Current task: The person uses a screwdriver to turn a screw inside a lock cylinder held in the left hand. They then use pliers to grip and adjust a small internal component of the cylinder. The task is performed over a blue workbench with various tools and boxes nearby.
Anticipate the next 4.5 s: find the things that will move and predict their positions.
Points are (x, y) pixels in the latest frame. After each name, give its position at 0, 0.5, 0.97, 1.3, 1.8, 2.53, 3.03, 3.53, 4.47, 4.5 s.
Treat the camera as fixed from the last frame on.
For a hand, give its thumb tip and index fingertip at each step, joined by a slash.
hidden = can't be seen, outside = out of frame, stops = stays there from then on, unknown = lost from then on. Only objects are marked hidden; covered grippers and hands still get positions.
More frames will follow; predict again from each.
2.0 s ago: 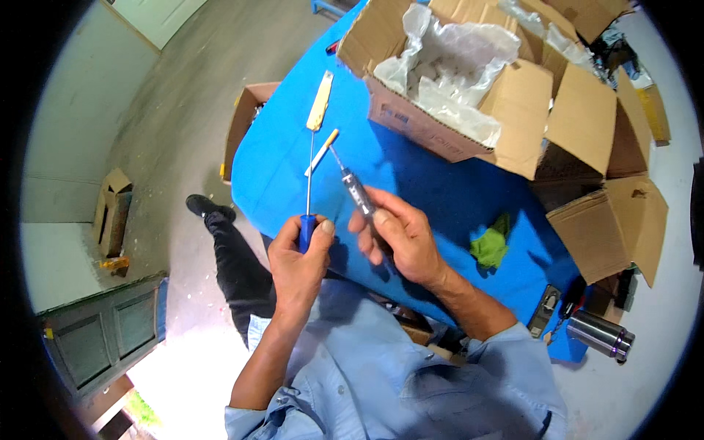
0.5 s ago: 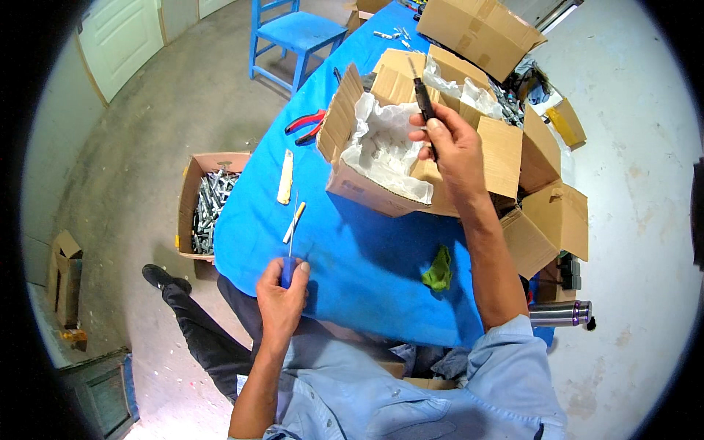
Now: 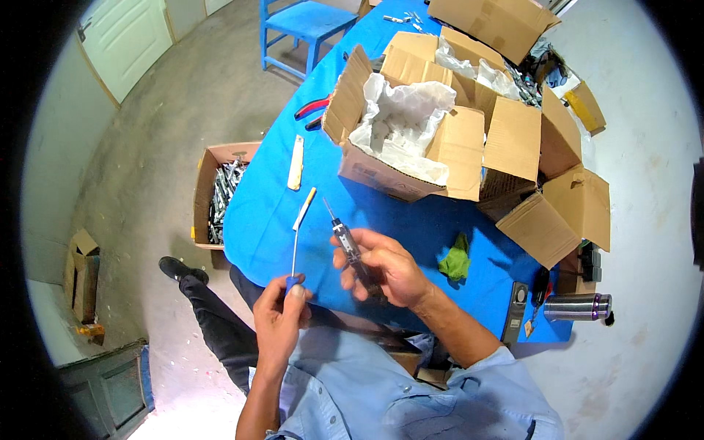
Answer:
blue-handled screwdriver: (294, 271) (306, 299) (304, 306) (306, 307) (310, 308) (303, 306) (304, 306) (306, 307) (300, 306) (299, 306)
black lock cylinder tool with thin metal tip: (352, 252) (357, 261) (363, 263) (363, 264) (363, 265) (360, 265) (359, 265) (358, 267) (346, 265) (345, 265)
left hand: (297, 285)/(302, 279) (303, 320)/(293, 299) (300, 331)/(291, 310) (302, 331)/(294, 311) (307, 329)/(300, 310) (299, 333)/(291, 313) (300, 334)/(293, 313) (301, 337)/(297, 312) (287, 337)/(295, 314) (288, 336)/(295, 314)
right hand: (361, 251)/(335, 234) (353, 235)/(329, 236) (356, 239)/(327, 240) (355, 240)/(328, 241) (355, 242)/(331, 252) (353, 242)/(325, 247) (351, 245)/(324, 247) (349, 249)/(323, 250) (340, 261)/(321, 250) (339, 261)/(321, 250)

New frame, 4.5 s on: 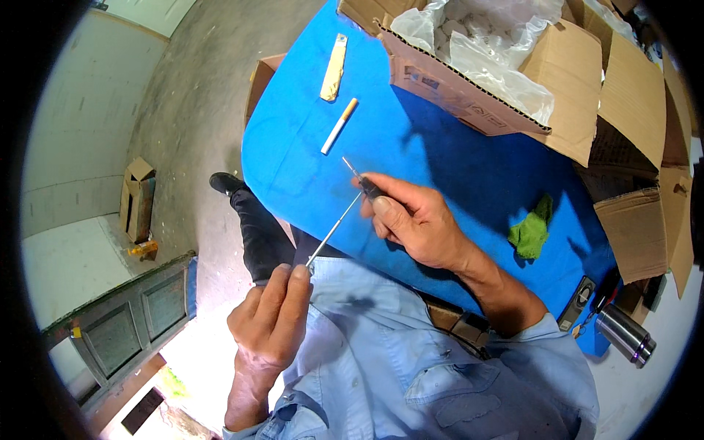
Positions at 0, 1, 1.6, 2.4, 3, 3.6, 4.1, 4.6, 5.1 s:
blue-handled screwdriver: (313, 256) (297, 255) (308, 250) (310, 243) (304, 255) (313, 260) (304, 253) (300, 257) (305, 260)
left hand: (295, 288)/(301, 269) (279, 256)/(290, 255) (289, 278)/(301, 259) (298, 261)/(302, 250) (295, 279)/(285, 261) (293, 292)/(299, 268) (284, 248)/(292, 251) (296, 279)/(280, 263) (296, 281)/(289, 266)
right hand: (375, 204)/(356, 185) (372, 210)/(362, 190) (377, 205)/(366, 190) (383, 203)/(372, 201) (382, 198)/(363, 192) (380, 204)/(367, 188) (383, 200)/(370, 201) stops

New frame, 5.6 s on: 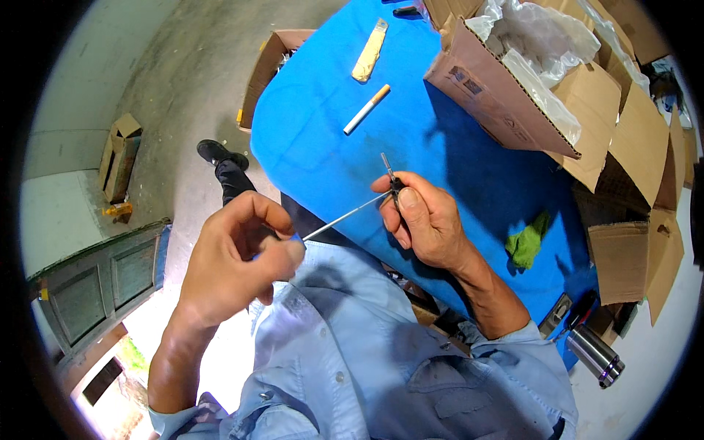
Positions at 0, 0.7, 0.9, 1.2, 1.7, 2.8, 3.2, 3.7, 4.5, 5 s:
blue-handled screwdriver: (307, 236) (311, 235) (313, 234) (315, 230) (315, 229) (297, 260) (306, 289) (316, 282) stops
black lock cylinder tool with thin metal tip: (398, 203) (400, 203) (401, 202) (404, 201) (404, 203) (380, 222) (386, 277) (381, 277) (374, 263) (373, 262)
left hand: (295, 245)/(285, 235) (291, 239)/(290, 230) (290, 255)/(287, 239) (282, 260)/(292, 246) (277, 217)/(293, 223) (279, 292)/(279, 283) (289, 308)/(292, 304) (297, 302)/(300, 297) stops
right hand: (400, 191)/(376, 191) (403, 187)/(376, 187) (403, 184)/(376, 185) (408, 179)/(377, 182) (407, 180)/(376, 182) (384, 213)/(370, 194) (386, 262)/(383, 241) (384, 263)/(369, 263) (365, 264)/(354, 267) (364, 266)/(358, 271)

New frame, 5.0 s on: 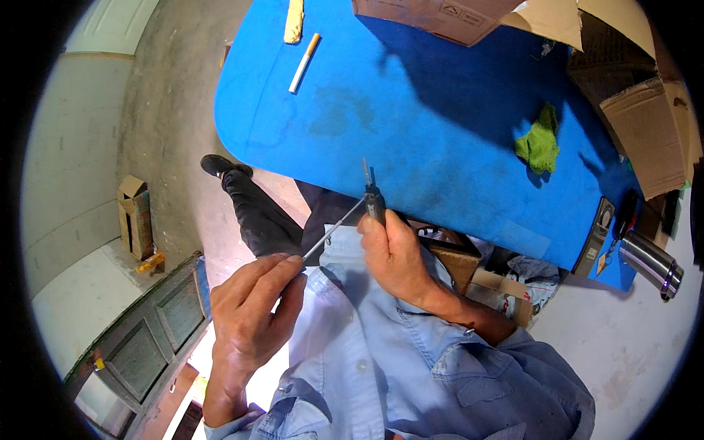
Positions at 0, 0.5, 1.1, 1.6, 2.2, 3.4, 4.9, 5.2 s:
blue-handled screwdriver: (307, 255) (306, 253) (300, 252) (306, 252) (307, 248) (290, 241) (294, 242) (296, 242)
left hand: (295, 278)/(295, 266) (295, 277)/(293, 265) (292, 276)/(288, 259) (287, 277)/(296, 257) (279, 274)/(294, 254) (285, 249)/(276, 239) (286, 260)/(277, 246) (287, 251)/(281, 246)
right hand: (367, 222)/(365, 230) (365, 224)/(369, 232) (362, 225)/(371, 230) (361, 225)/(371, 227) (364, 227)/(375, 237) (365, 225)/(377, 237) (368, 224)/(374, 236) (369, 222)/(377, 241)

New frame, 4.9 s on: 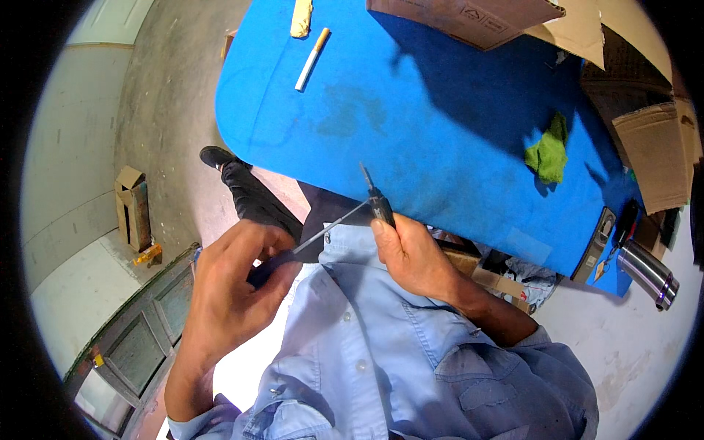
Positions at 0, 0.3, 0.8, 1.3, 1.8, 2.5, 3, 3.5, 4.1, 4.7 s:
blue-handled screwdriver: (299, 247) (301, 248) (295, 251) (294, 243) (296, 248) (294, 247) (270, 304) (250, 318) (239, 327) (242, 327)
black lock cylinder tool with thin metal tip: (385, 216) (384, 217) (383, 216) (384, 217) (389, 214) (392, 211) (363, 256) (324, 268) (321, 270) (316, 270)
left hand: (291, 266)/(282, 252) (292, 258)/(286, 251) (281, 266)/(279, 254) (279, 242)/(279, 236) (280, 273)/(281, 254) (276, 261)/(274, 250) (269, 333)/(266, 320) (241, 329)/(242, 320) (243, 343)/(236, 340) (241, 339)/(230, 328)
right hand: (373, 227)/(378, 238) (375, 225)/(382, 244) (376, 224)/(384, 242) (373, 226)/(382, 242) (377, 218)/(388, 240) (382, 223)/(388, 241) (361, 237)/(342, 253) (318, 268)/(324, 282) (317, 262)/(320, 281) (311, 265)/(315, 282)

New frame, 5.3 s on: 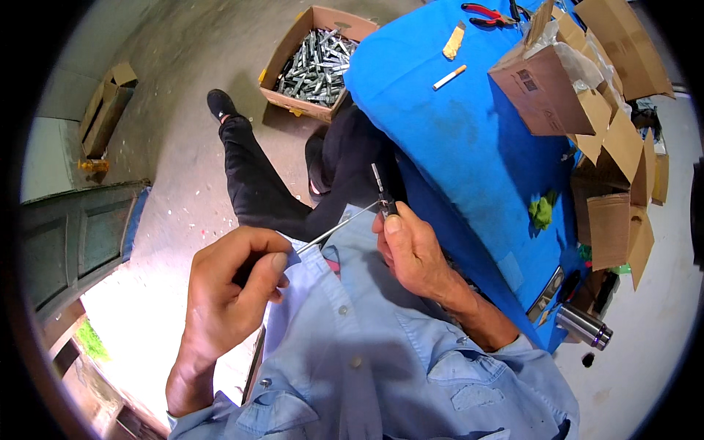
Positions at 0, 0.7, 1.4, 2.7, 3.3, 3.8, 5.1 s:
blue-handled screwdriver: (303, 249) (415, 119) (492, 50) (442, 50) (447, 55) (446, 59) (423, 73)
black lock cylinder tool with thin metal tip: (392, 219) (482, 107) (514, 63) (511, 83) (525, 88) (523, 90) (507, 92)
left hand: (276, 258)/(281, 253) (374, 144)/(392, 113) (468, 70)/(489, 35) (433, 31)/(406, 43) (435, 39)/(414, 50) (431, 48)/(416, 50) (395, 74)/(395, 67)
right hand: (388, 218)/(378, 232) (486, 109)/(460, 124) (519, 61)/(492, 72) (517, 59)/(494, 78) (523, 62)/(525, 88) (520, 63)/(524, 91) (514, 63)/(486, 84)

